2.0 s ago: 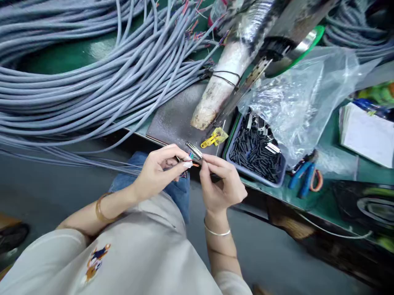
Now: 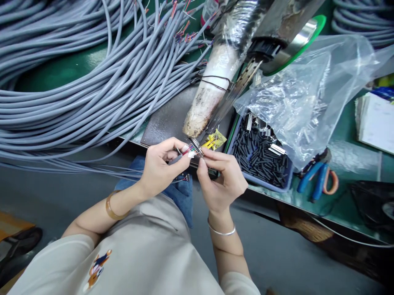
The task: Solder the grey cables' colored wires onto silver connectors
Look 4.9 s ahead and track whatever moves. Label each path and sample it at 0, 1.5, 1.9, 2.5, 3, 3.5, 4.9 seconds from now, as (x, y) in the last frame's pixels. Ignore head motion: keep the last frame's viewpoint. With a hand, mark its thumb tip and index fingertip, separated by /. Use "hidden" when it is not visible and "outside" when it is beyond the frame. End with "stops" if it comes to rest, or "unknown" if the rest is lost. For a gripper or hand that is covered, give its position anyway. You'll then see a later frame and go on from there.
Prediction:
grey cable with colored wires: (176, 160) (176, 168) (166, 187) (167, 174) (172, 168) (173, 158) (176, 154)
silver connector: (196, 147) (202, 170) (203, 178) (193, 166) (195, 163) (197, 151) (198, 146)
solder wire: hidden (209, 153) (203, 155) (225, 149) (224, 148) (217, 142) (215, 139)
left hand: (193, 154)/(187, 157) (203, 177)/(189, 170) (182, 190)/(188, 196) (187, 178)/(181, 172) (197, 176)/(184, 169) (193, 157)/(186, 157) (190, 149)/(186, 152)
right hand: (199, 159)/(200, 163) (197, 177)/(201, 181) (204, 171)/(210, 179) (227, 181)/(237, 180) (213, 173)/(218, 177) (198, 167)/(199, 172) (199, 156)/(202, 160)

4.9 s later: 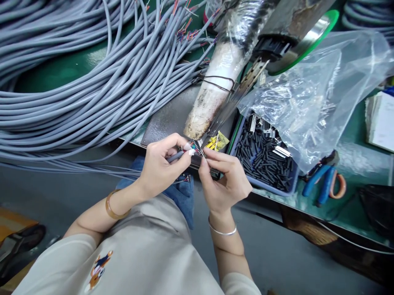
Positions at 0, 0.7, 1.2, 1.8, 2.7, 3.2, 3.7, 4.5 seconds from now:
grey cable with colored wires: (176, 157) (177, 158) (177, 160) (176, 157) (171, 173) (172, 200) (173, 179) (178, 180)
silver connector: (199, 148) (199, 150) (199, 150) (199, 150) (199, 164) (208, 214) (205, 185) (207, 181)
solder wire: (217, 141) (216, 143) (219, 140) (219, 140) (235, 157) hidden hidden (219, 149)
left hand: (192, 151)/(187, 154) (191, 156)/(190, 158) (190, 156)/(192, 161) (190, 153)/(192, 156) (189, 170)/(192, 170) (189, 214)/(189, 210) (198, 190)/(192, 181) (196, 186)/(197, 183)
right hand: (200, 159)/(203, 162) (199, 163)/(202, 168) (200, 161)/(201, 163) (202, 159)/(203, 162) (225, 175)/(224, 174) (260, 154)/(266, 161) unknown

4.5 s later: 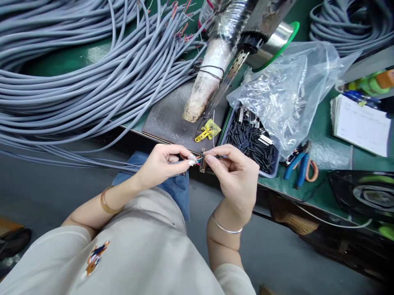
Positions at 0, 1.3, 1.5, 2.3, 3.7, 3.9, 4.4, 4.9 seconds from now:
grey cable with colored wires: (177, 161) (173, 160) (170, 157) (179, 161) (174, 153) (173, 151) (173, 150) (174, 144)
silver connector: (203, 161) (197, 148) (197, 149) (210, 150) (198, 146) (193, 142) (192, 139) (195, 132)
solder wire: (214, 131) (209, 133) (208, 134) (216, 132) (222, 139) (212, 139) (209, 135) (211, 128)
left hand: (194, 165)/(194, 163) (193, 160)/(196, 157) (192, 154)/(190, 157) (197, 164)/(193, 169) (195, 156)/(196, 153) (193, 150)/(189, 151) (193, 148)/(185, 152) (191, 137)/(184, 142)
right hand: (205, 154)/(203, 156) (198, 153)/(195, 141) (198, 154)/(197, 142) (214, 150)/(209, 142) (246, 162)/(252, 160) (209, 156)/(213, 158) (197, 153)/(198, 153) (198, 148)/(200, 151)

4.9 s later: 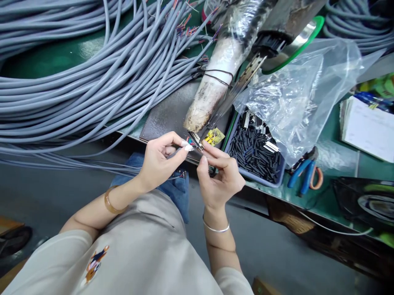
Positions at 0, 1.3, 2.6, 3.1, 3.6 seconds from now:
solder wire: (214, 137) (215, 128) (215, 132) (215, 138) (217, 137)
left hand: (193, 147)/(185, 151) (194, 143)/(187, 148) (191, 146)/(185, 151) (195, 155)/(182, 155) (197, 150)/(183, 150)
right hand: (200, 158)/(202, 162) (199, 148)/(202, 149) (195, 151)/(198, 153) (203, 156)/(204, 158) (202, 156)/(204, 157)

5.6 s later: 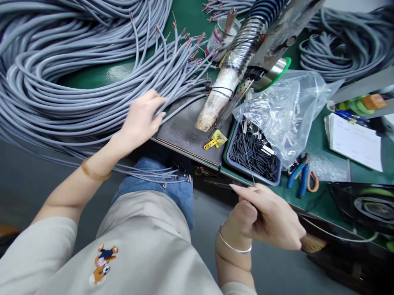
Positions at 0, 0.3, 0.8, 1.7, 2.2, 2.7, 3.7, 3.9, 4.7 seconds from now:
grey cable with colored wires: (159, 105) (131, 95) (218, 158) (183, 158) (184, 155) (238, 210) (185, 161) (189, 159) (193, 162)
solder wire: (249, 162) (255, 165) (237, 154) (217, 142) (220, 143) (265, 157) hidden hidden (224, 145)
left hand: (164, 115)/(168, 108) (142, 113)/(132, 104) (215, 168)/(219, 161) (203, 155)/(194, 165) (201, 160)/(192, 157) (250, 199)/(249, 212) (198, 163)/(196, 164) (198, 159)/(196, 163) (207, 163)/(201, 165)
right hand: (229, 195)/(222, 181) (255, 196)/(247, 180) (259, 163)/(245, 161) (211, 156)/(207, 156) (211, 161)/(209, 165) (368, 198)/(316, 185) (201, 159)/(199, 161) (201, 158)/(198, 161) (206, 159)/(206, 163)

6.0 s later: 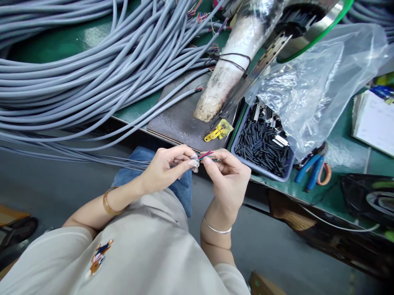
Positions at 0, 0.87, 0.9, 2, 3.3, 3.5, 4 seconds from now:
grey cable with colored wires: (186, 160) (185, 163) (185, 163) (182, 166) (185, 168) (185, 165) (182, 166)
left hand: (201, 164)/(197, 163) (198, 167)/(196, 168) (197, 167)/(195, 167) (198, 166)/(195, 166) (202, 174)/(200, 170) (200, 170)/(199, 169) (204, 167)/(193, 168)
right hand: (202, 157)/(201, 156) (201, 160)/(198, 160) (201, 160)/(198, 160) (202, 161)/(200, 165) (202, 163)/(199, 166) (202, 162)/(199, 165) (222, 157)/(215, 162)

